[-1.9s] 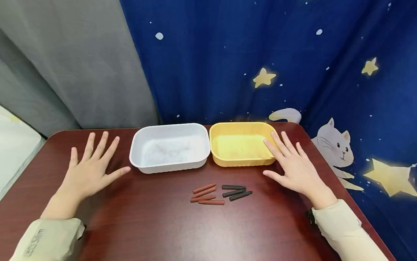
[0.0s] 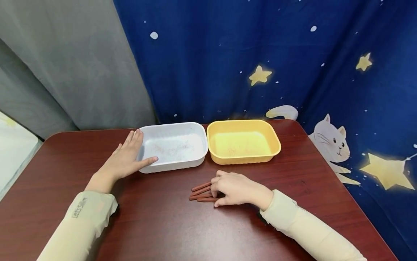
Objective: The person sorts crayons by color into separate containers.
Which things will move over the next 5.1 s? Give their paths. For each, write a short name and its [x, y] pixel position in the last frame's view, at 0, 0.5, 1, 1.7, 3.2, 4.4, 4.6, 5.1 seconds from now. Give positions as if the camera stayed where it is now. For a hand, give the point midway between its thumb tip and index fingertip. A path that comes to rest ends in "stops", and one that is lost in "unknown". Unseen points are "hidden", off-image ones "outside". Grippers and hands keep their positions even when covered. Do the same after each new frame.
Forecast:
brown crayon: [209, 200] [210, 202] [206, 194] [192, 176] [168, 151] [172, 158] stops
right hand: [213, 205] [214, 201] [211, 193] [195, 177] [170, 153] [186, 154] [192, 163] [194, 184]

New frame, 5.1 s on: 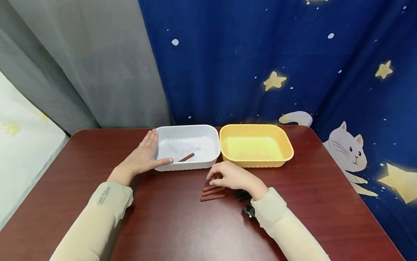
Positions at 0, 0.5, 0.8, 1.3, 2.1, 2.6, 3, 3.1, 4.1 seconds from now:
brown crayon: [212, 187] [211, 187] [211, 187] [209, 186] [199, 182] [192, 175] [195, 160] [194, 159] [187, 150]
right hand: [205, 184] [208, 187] [208, 188] [206, 186] [196, 183] [189, 176] [191, 161] [191, 159] [183, 151]

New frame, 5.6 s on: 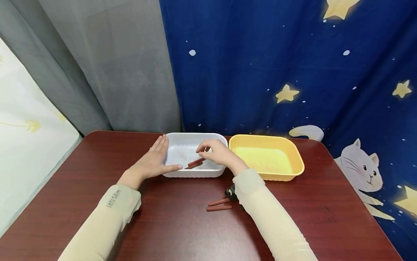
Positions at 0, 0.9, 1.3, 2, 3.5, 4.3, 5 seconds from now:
brown crayon: [220, 202] [220, 202] [220, 202] [220, 202] [218, 200] [215, 190] [207, 170]
right hand: [194, 154] [214, 165] [217, 178] [217, 197] [219, 200] [218, 190] [207, 171]

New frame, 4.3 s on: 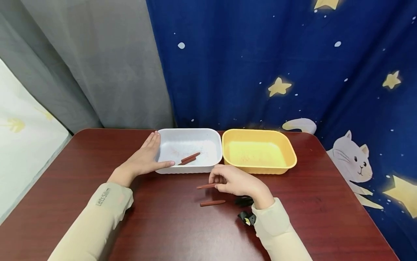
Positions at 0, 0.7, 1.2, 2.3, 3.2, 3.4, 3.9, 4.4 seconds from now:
brown crayon: [208, 186] [199, 166] [189, 154] [180, 151] [184, 158] stops
right hand: [210, 186] [200, 167] [190, 155] [181, 151] [183, 155] [183, 153] [189, 149] [200, 148]

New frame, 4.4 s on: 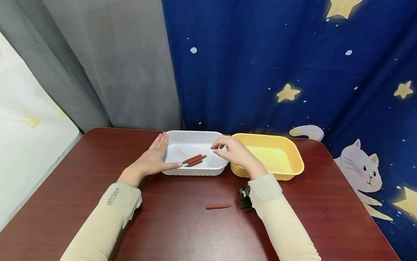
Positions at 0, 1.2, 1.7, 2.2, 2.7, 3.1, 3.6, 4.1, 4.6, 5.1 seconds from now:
brown crayon: [218, 207] [218, 207] [218, 206] [218, 207] [215, 203] [213, 199] [208, 192] [200, 178] [196, 160] [193, 159]
right hand: [208, 151] [212, 189] [212, 206] [216, 207] [214, 203] [212, 199] [205, 193] [200, 178] [195, 160] [192, 157]

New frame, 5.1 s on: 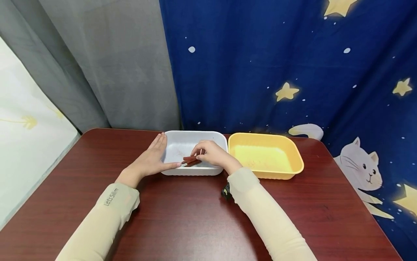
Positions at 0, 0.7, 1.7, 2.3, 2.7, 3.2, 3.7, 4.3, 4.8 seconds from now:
right hand: [191, 157] [188, 158] [221, 149] [269, 153] [284, 150] [283, 156] stops

